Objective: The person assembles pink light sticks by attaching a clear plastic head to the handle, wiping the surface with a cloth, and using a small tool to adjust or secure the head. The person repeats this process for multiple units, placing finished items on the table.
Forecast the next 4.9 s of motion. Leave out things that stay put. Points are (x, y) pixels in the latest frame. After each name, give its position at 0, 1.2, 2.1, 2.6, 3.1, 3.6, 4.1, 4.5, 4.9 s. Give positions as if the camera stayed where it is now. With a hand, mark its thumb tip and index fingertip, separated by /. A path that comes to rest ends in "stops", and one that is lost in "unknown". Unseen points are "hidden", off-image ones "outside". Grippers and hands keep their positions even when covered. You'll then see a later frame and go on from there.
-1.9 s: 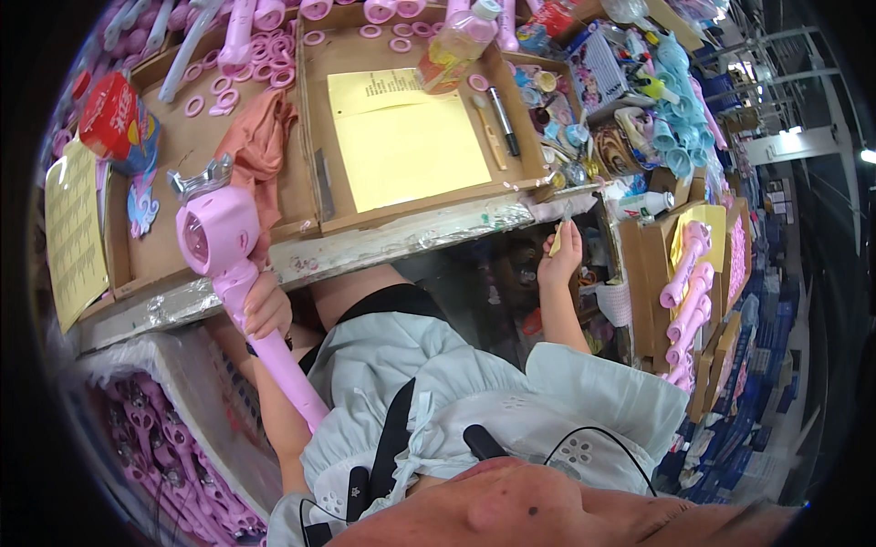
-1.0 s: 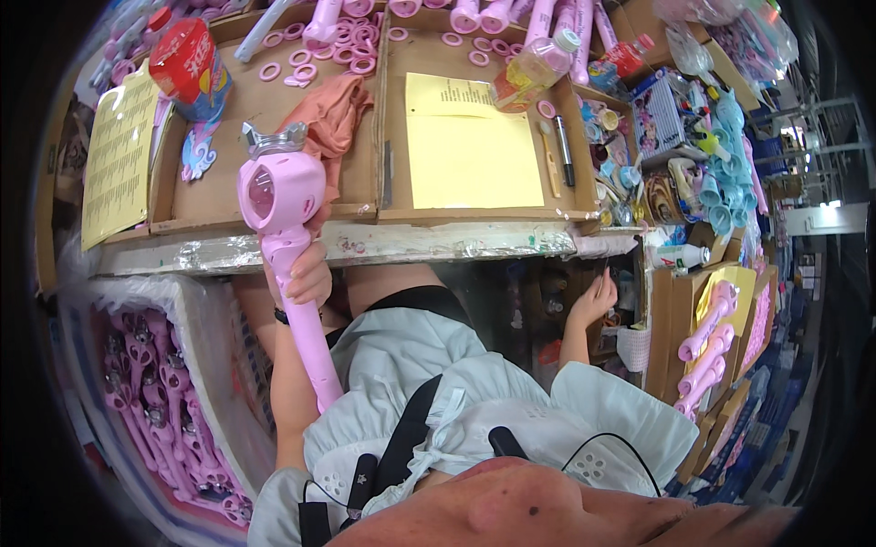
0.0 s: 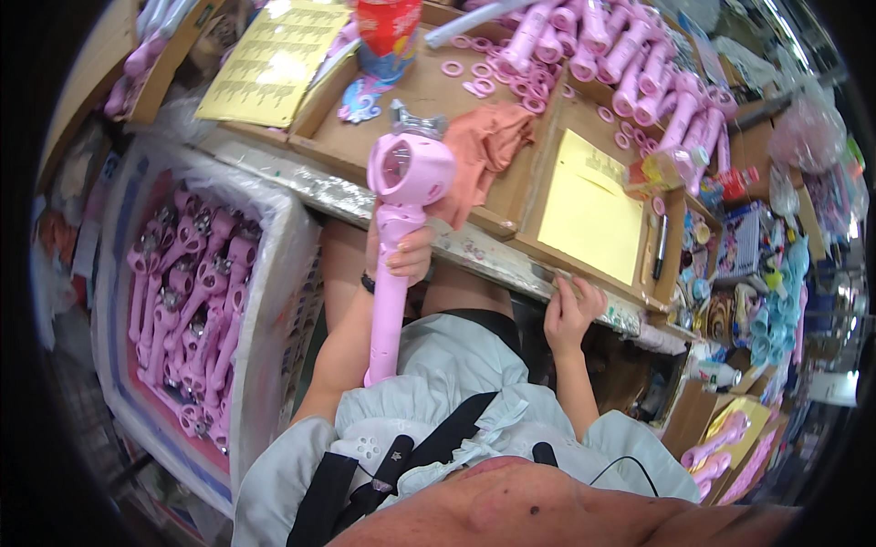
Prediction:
pink light stick with silver crown: (398, 235) (398, 249) (414, 229) (434, 220) (427, 212) (421, 204) (417, 208) (384, 211) (397, 213)
orange cloth: (482, 150) (488, 159) (480, 185) stops
left hand: (379, 192)/(449, 197) (380, 202)/(468, 227) (389, 179)/(451, 198) (424, 256)/(449, 233) (442, 259)/(433, 227) (431, 206)/(429, 199) (384, 200)/(430, 197) (308, 203)/(379, 162) (347, 205)/(410, 202)
right hand: (559, 293)/(558, 277) (501, 147)/(504, 140) (411, 346)/(413, 321) (425, 341)/(409, 313) (417, 335)/(426, 308) (417, 331)/(433, 301) (424, 339)/(431, 311) (425, 344)/(433, 306) (433, 359)/(421, 326)

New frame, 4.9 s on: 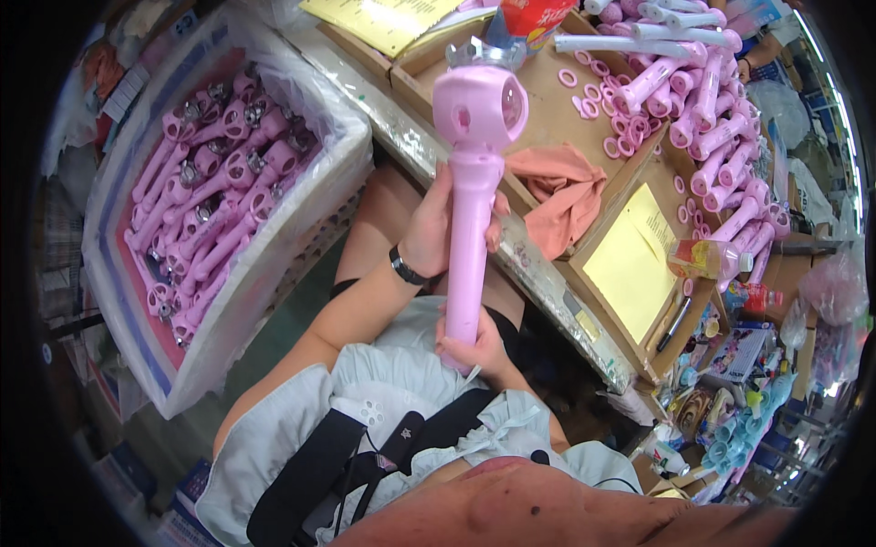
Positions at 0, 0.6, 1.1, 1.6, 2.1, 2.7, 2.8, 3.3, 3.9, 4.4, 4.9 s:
pink light stick with silver crown: (474, 189) (453, 179) (500, 191) (511, 217) (510, 215) (509, 215) (508, 216) (498, 201) stops
small blade with yellow handle: (582, 317) (582, 317) (582, 317) (567, 331) (486, 299) (484, 308) (500, 300) (538, 244) (502, 239) (553, 218) (587, 270)
left hand: (433, 160)/(495, 185) (413, 136)/(472, 151) (490, 218)/(514, 208) (502, 220)/(515, 218) (500, 221)/(513, 219) (500, 221)/(513, 219) (498, 220)/(512, 220) (467, 210)/(498, 226) (469, 215)/(498, 221) (469, 217)/(496, 223) (462, 214)/(508, 226)
right hand: (441, 342)/(441, 305) (444, 350)/(461, 280) (462, 342)/(474, 289) (567, 336)/(582, 326) (497, 310)/(506, 306) (501, 309)/(511, 306) (504, 303)/(516, 301) (544, 254)/(552, 254) (503, 258)/(513, 253) (534, 239)/(535, 237) (583, 276)/(588, 270)

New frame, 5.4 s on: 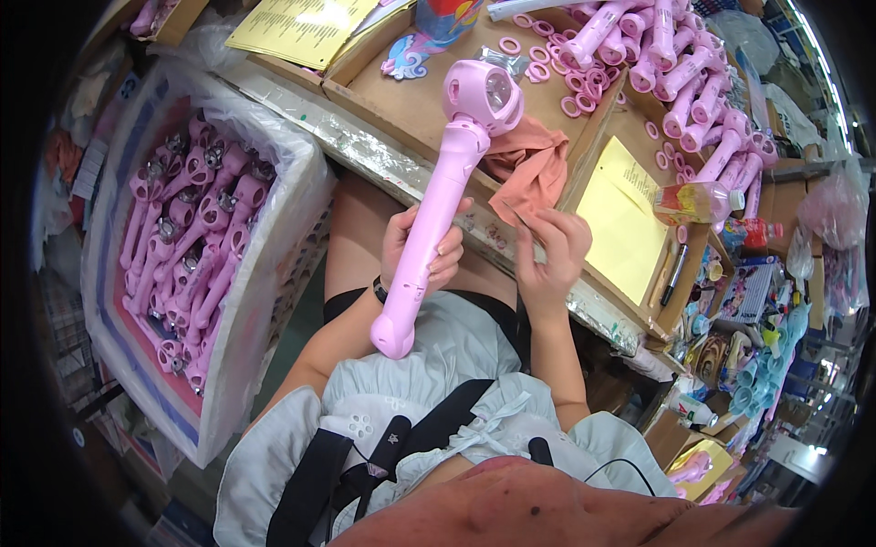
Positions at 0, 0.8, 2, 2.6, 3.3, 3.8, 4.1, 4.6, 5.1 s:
pink light stick with silver crown: (450, 185) (472, 181) (360, 190) (293, 221) (309, 231) (320, 226) (348, 207) (407, 207) (403, 219)
small blade with yellow handle: (567, 257) (564, 283) stops
orange cloth: (530, 167) (530, 167) (530, 167) (530, 167) (527, 149) (493, 162) stops
small white screwdriver: hidden hidden hidden hidden hidden (516, 111) (505, 132) (472, 204) (495, 209)
left hand: (413, 206)/(471, 200) (473, 237)/(458, 196) (307, 180)/(342, 136) (231, 191)/(306, 149) (237, 188)/(321, 160) (251, 180)/(333, 161) (280, 146)/(365, 139) (328, 136)/(426, 129) (320, 145)/(432, 141)
right hand: (519, 228)/(529, 223) (549, 267)/(556, 266) (417, 304)/(428, 268) (618, 260)/(618, 272) (498, 119)/(508, 121) (519, 157)/(521, 148) (513, 113)/(516, 94) (463, 219)/(490, 207) (486, 222)/(512, 212)

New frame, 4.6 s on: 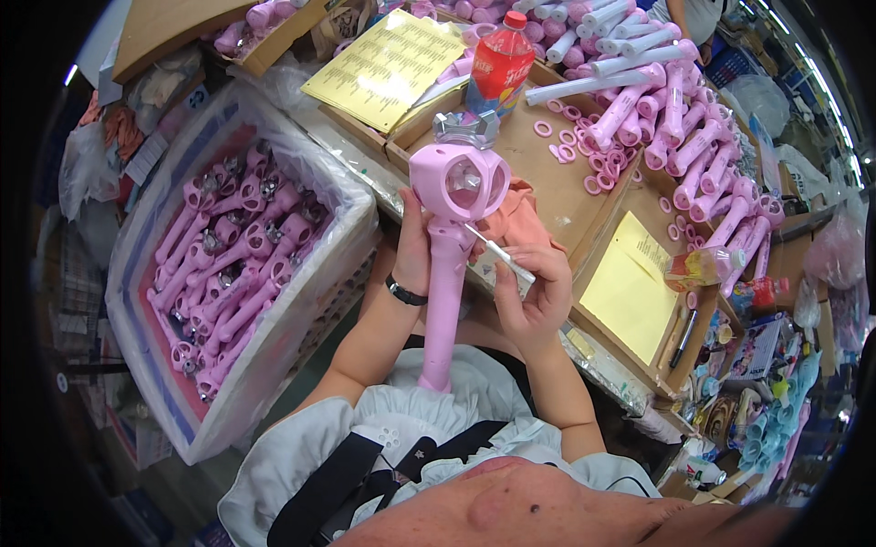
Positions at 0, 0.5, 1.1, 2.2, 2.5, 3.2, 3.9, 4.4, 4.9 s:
pink light stick with silver crown: (449, 257) (448, 263) (453, 263) (435, 267) (443, 269) (475, 280) (364, 266) (374, 269) (379, 271)
small white screwdriver: (504, 256) (521, 262) (532, 263) (509, 271) (509, 275) (566, 294) (601, 305) stops
left hand: (393, 188)/(471, 195) (390, 192)/(476, 204) (413, 196)/(488, 208) (392, 197)/(467, 218) (404, 204)/(472, 225) (428, 314)/(452, 213) (283, 248)/(358, 205) (298, 247)/(365, 209) (307, 251)/(375, 215)
right hand: (495, 268)/(518, 258) (514, 271)/(535, 262) (528, 269)/(542, 260) (509, 282)/(517, 279) (507, 282)/(515, 282) (516, 299)/(505, 324) (637, 246)/(650, 235) (638, 244)/(652, 233) (641, 245)/(657, 234)

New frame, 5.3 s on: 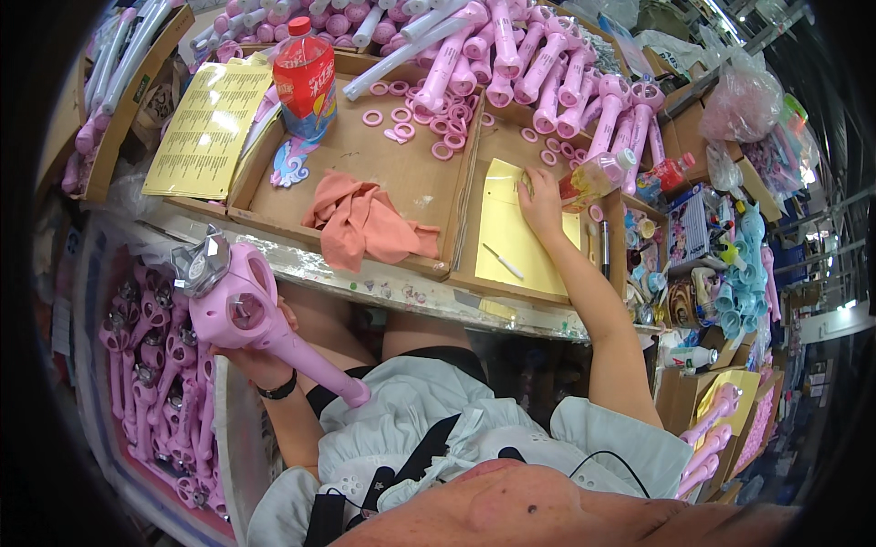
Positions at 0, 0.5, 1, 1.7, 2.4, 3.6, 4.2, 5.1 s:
pink light stick with silver crown: (276, 339) (277, 340) (277, 338) (277, 340) (270, 340) (281, 337) (238, 374) (318, 371)
clear printed label sticker: hidden hidden hidden hidden hidden (539, 187) (489, 259) (455, 295)
left hand: (206, 357)/(245, 282) (208, 356)/(247, 282) (208, 353)/(251, 282) (208, 353)/(247, 284) (201, 359)/(238, 284) (209, 353)/(246, 285) (182, 393)/(199, 323) (304, 401)/(308, 312)
right hand: (521, 185)/(528, 170) (522, 184)/(525, 173) (519, 186)/(529, 183) (526, 190)/(545, 181) (527, 184)/(525, 167) (549, 177)/(548, 172) (515, 249)/(513, 250) (409, 297)/(418, 292)

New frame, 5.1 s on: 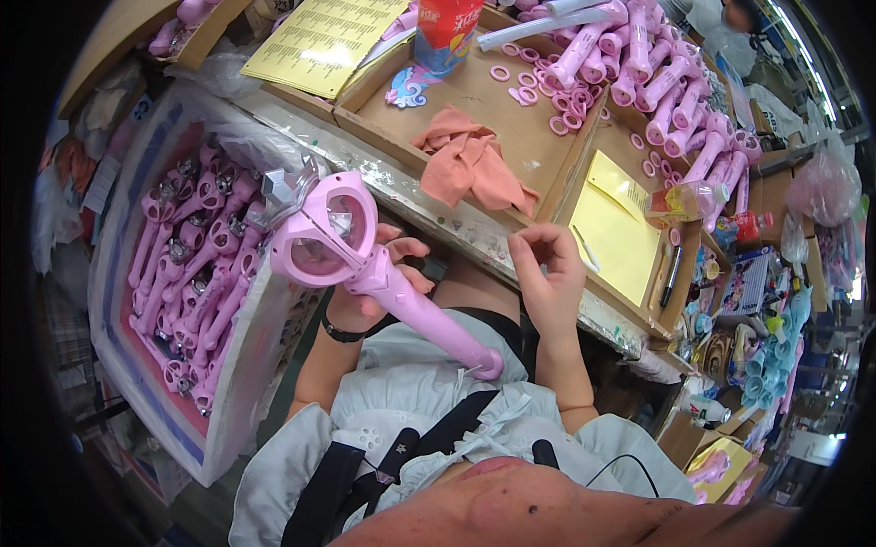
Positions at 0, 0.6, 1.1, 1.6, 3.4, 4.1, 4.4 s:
pink light stick with silver crown: (387, 287) (349, 256) (386, 256) (405, 301) (382, 260) stops
clear printed label sticker: (548, 257) (517, 275) (479, 277) (473, 253) hidden (479, 264) (478, 262)
left hand: (362, 313)/(397, 227) (325, 285)/(309, 204) (387, 285)/(363, 223) (430, 336)/(420, 281) (379, 293)/(355, 216) (379, 293)/(357, 218) (384, 295)/(356, 225)
right hand: (507, 244)/(515, 242) (546, 274)/(554, 268) (504, 269)/(512, 262) (495, 255)/(505, 248) unknown

